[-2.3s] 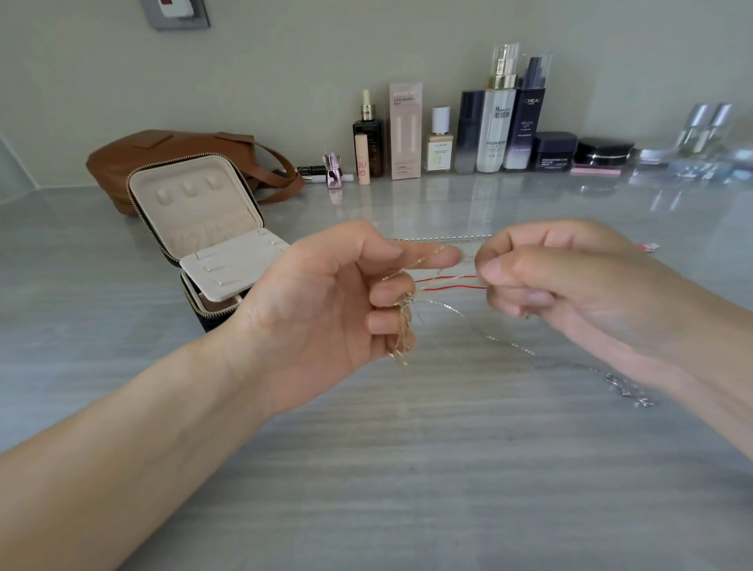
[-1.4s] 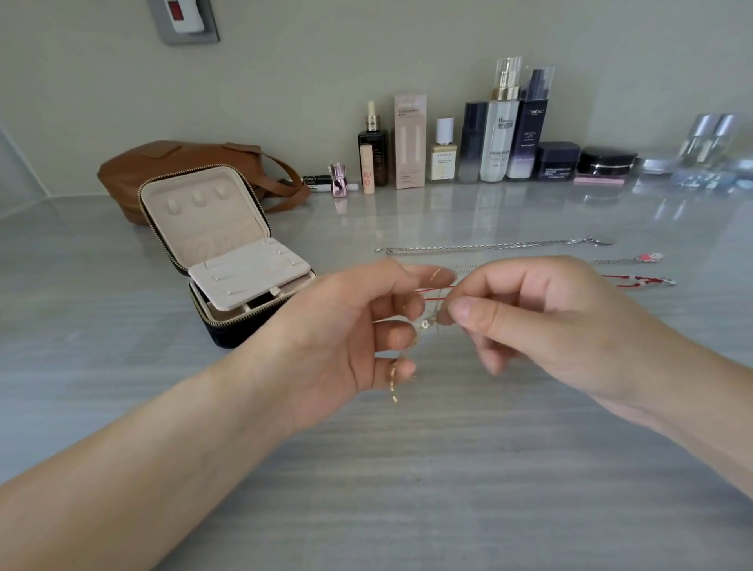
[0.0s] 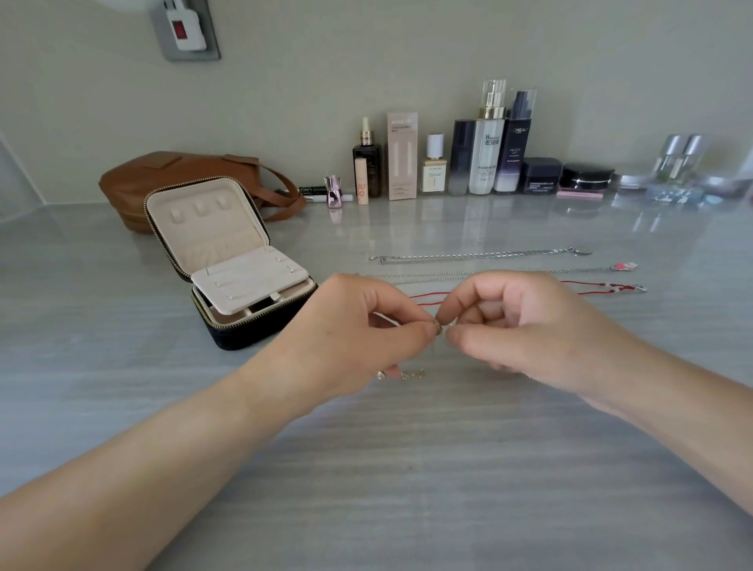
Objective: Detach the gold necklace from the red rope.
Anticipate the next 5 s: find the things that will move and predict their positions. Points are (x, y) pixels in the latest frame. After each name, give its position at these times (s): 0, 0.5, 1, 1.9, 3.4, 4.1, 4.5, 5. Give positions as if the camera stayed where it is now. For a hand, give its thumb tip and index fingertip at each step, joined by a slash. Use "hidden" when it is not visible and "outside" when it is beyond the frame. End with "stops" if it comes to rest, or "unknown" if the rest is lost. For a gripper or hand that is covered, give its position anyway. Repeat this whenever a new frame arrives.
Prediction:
gold butterfly necklace: (433, 331) (427, 356) (438, 342) (442, 342) (440, 361) (432, 326) (437, 319) (406, 321)
thin silver necklace: hidden (506, 357) hidden hidden (512, 372) (508, 362) stops
left hand: (441, 328)/(443, 336) (425, 356)/(434, 342) (446, 348)/(455, 348) (442, 339)/(444, 346) (449, 353)/(441, 347) (433, 318)/(420, 306) (415, 290)/(417, 296) (414, 284)/(416, 293)
right hand: (439, 337)/(432, 331) (450, 300)/(451, 315) (453, 331)/(448, 345) (441, 343)/(447, 354) (453, 325)/(452, 336) (464, 310)/(469, 322) (466, 310)/(465, 325) (444, 327)/(447, 329)

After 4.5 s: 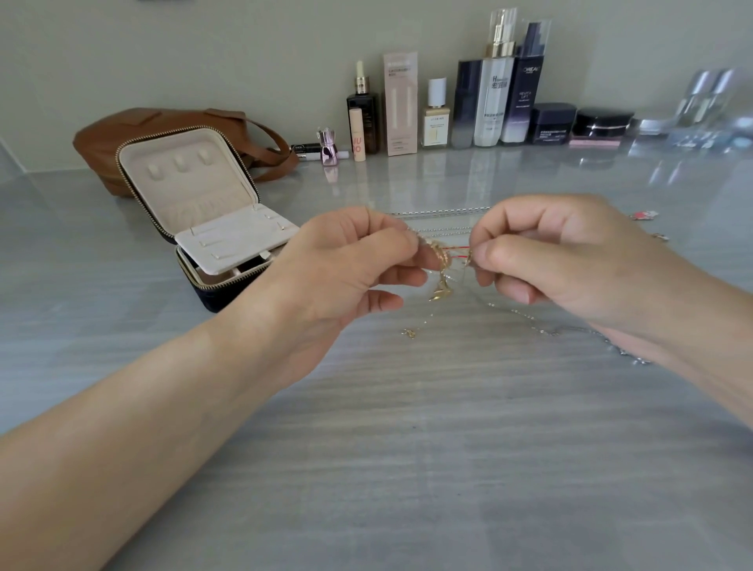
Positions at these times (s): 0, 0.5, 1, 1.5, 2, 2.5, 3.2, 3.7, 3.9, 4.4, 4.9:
gold butterfly necklace: (441, 266) (406, 270) (400, 289) (405, 296) (403, 293) (381, 281) hidden hidden hidden (363, 302) (363, 302)
thin silver necklace: (522, 316) (523, 318) (522, 315) (513, 313) (513, 312) (532, 319) (543, 314) (558, 319) (550, 319) (561, 293) (565, 275)
left hand: (416, 240)/(418, 244) (415, 234)/(418, 242) (428, 255)/(427, 247) (425, 270)/(429, 261) (410, 270)/(417, 261) (389, 244)/(395, 235) (483, 326)/(473, 307) (452, 276)/(447, 290) (440, 270)/(446, 257) (405, 240)/(406, 210) (420, 289)/(446, 265)
right hand: (474, 259)/(473, 275) (449, 278)/(452, 281) (451, 248)/(455, 258) (468, 222)/(481, 238) (490, 212)/(498, 231) (458, 292)/(442, 282) (605, 374)/(625, 354) (645, 316)/(670, 317) (604, 359)/(614, 347) (677, 271)/(689, 290) (696, 258)/(706, 276)

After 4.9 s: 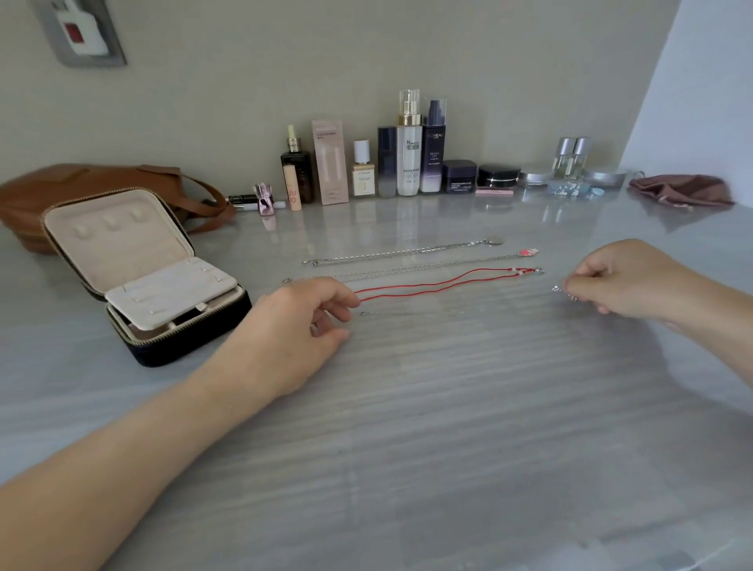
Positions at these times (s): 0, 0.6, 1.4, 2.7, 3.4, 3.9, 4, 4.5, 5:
gold butterfly necklace: (297, 343) (297, 343) (335, 291) (345, 296) (329, 298) (334, 302) (335, 302) (353, 313) (364, 316)
thin silver necklace: (459, 307) (384, 324) stops
left hand: (348, 327)/(366, 305) (287, 328)/(294, 324) (325, 300)/(329, 276) (348, 288)/(355, 293) (302, 275)/(307, 293) (320, 292)/(323, 308) (322, 292)/(324, 308) (301, 264)/(299, 275) (358, 320)/(344, 308)
right hand: (561, 285)/(568, 299) (392, 295)/(410, 298) (338, 283)/(327, 288) (350, 246)/(358, 251) (353, 250)/(365, 251) (370, 238)/(371, 244) (365, 237)/(374, 248) (362, 246)/(371, 259) (372, 251)/(379, 246)

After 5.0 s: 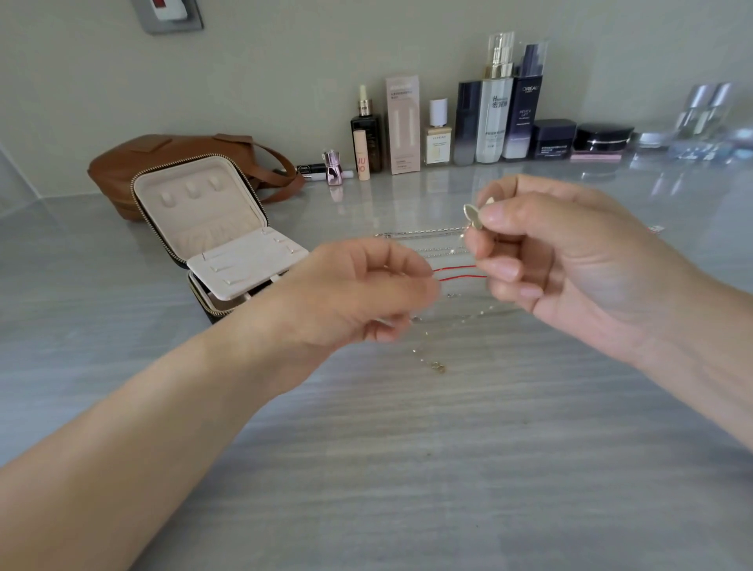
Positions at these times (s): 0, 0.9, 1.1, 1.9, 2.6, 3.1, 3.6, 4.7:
gold butterfly necklace: (459, 300) (469, 293) (467, 341) (463, 341) (460, 328) (456, 312) (456, 309) (469, 318)
left hand: (452, 305)/(436, 290) (424, 319)/(433, 309) (423, 327)/(441, 305) (439, 321)/(445, 287) (469, 304)/(463, 301) (444, 314)/(432, 307) (461, 341)/(456, 310) (452, 291)/(445, 292)
right hand: (477, 222)/(490, 216) (552, 239)/(541, 214) (552, 337)/(542, 327) (447, 320)/(446, 328) (441, 287)/(442, 313) (449, 276)/(461, 305) (441, 278)/(454, 308) (454, 322)/(449, 324)

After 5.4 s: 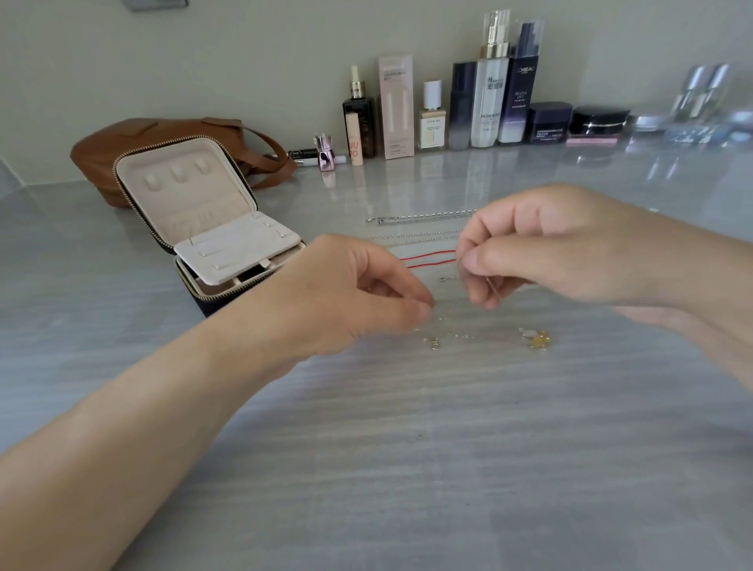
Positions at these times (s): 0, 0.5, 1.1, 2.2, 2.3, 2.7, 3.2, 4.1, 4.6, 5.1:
gold butterfly necklace: (459, 312) (457, 310) (448, 305) (439, 291) (436, 289) (439, 285) (442, 276) (444, 280) (437, 275) (444, 277)
left hand: (444, 318)/(446, 306) (454, 303)/(458, 293) (441, 309)/(449, 300) (438, 286)/(437, 280) (438, 285)/(436, 279) (434, 288)/(430, 285) (426, 271)/(416, 266) (454, 282)/(460, 288) (428, 278)/(434, 281) (445, 280)/(455, 280)
right hand: (462, 268)/(460, 292) (455, 264)/(465, 284) (442, 285)/(449, 307) (438, 266)/(436, 291) (433, 284)/(426, 286) (439, 290)/(423, 281) (446, 268)/(443, 273) (442, 264)/(430, 260) (447, 277)/(438, 274) (445, 271)/(434, 267)

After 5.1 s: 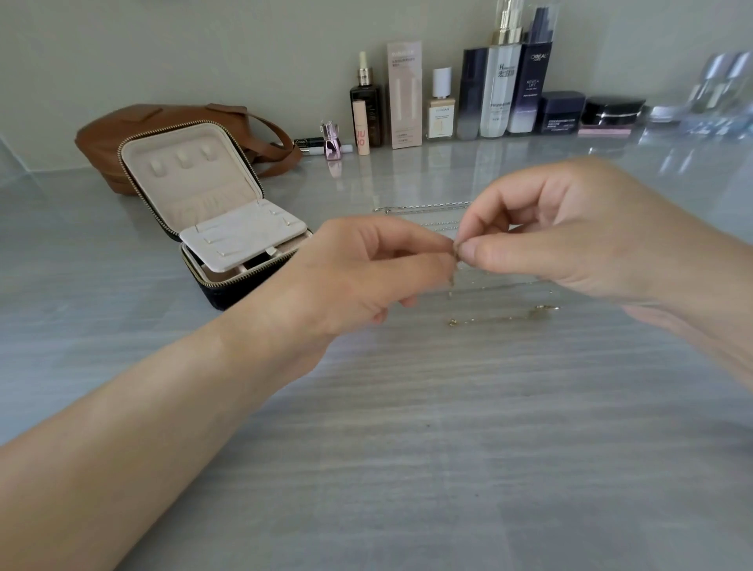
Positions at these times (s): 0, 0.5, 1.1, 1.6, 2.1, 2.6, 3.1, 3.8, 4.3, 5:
gold butterfly necklace: (455, 266) (455, 269) (446, 266) (442, 271) (445, 282) (447, 278) (448, 277) (440, 273) (449, 270) (442, 268)
left hand: (456, 269)/(466, 269) (463, 288)/(459, 288) (433, 268)/(440, 276) (437, 273)/(436, 279) (439, 280)/(442, 289) (439, 273)/(439, 279) (437, 275)/(437, 281) (437, 274)/(435, 284) (444, 274)/(438, 284) (444, 262)/(444, 271)
right hand: (457, 260)/(446, 255) (462, 253)/(457, 258) (475, 248)/(471, 252) (440, 263)/(426, 261) (453, 286)/(450, 297) (460, 285)/(457, 288) (459, 295)/(462, 294) (455, 283)/(456, 280) (452, 281)/(455, 282) (432, 259)/(429, 267)

